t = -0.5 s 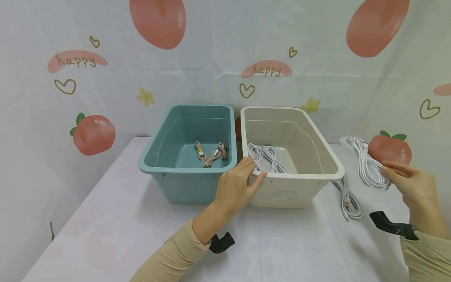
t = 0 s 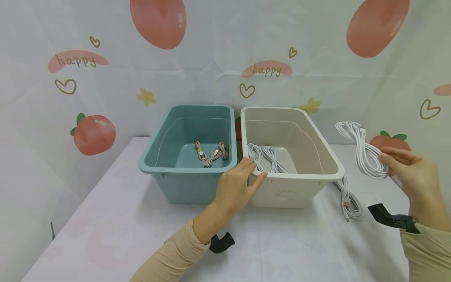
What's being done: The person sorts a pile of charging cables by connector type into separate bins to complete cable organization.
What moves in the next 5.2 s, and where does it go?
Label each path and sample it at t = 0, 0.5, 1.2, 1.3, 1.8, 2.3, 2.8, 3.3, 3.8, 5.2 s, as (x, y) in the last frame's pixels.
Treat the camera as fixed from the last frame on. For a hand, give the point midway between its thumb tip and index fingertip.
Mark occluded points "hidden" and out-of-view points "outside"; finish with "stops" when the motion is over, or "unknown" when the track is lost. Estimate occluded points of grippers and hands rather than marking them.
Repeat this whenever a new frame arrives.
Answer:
coiled white charging cable: (362, 149) (356, 138) (348, 125) (345, 123) (332, 115) (315, 112) (303, 109) (297, 111) (295, 117) (281, 158)
right hand: (379, 153) (374, 141) (367, 127) (365, 125) (350, 117) (333, 111) (318, 107) (309, 107) (306, 112) (302, 114)

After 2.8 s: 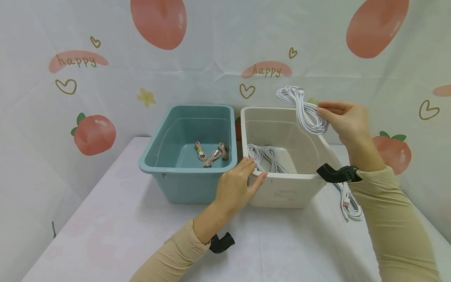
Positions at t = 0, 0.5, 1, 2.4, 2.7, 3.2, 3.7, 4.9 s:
coiled white charging cable: (303, 110) (297, 111) (295, 117) (281, 159) stops
right hand: (318, 107) (309, 108) (306, 112) (302, 115) (306, 114) (336, 128) (348, 156) (353, 191)

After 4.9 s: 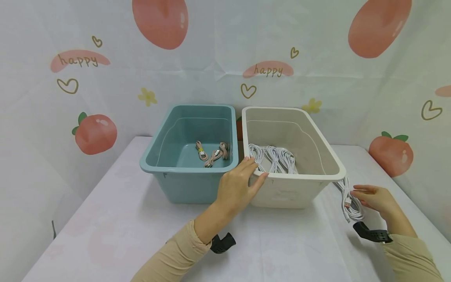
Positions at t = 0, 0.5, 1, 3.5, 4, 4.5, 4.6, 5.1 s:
coiled white cable with orange USB plug: (349, 198) (349, 199) (350, 198) hidden hidden (338, 129) (334, 127) (317, 123)

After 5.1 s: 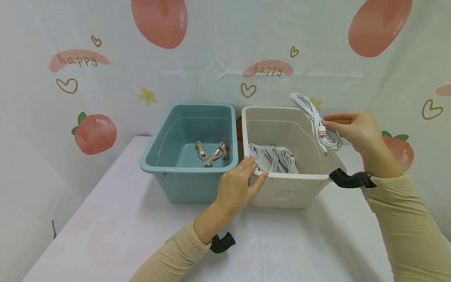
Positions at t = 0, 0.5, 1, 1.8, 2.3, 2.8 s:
coiled white cable with orange USB plug: (317, 123) (303, 121) (291, 121) (280, 124) (267, 156) (267, 156)
right hand: (322, 120) (306, 118) (294, 118) (285, 120) (278, 126) unknown

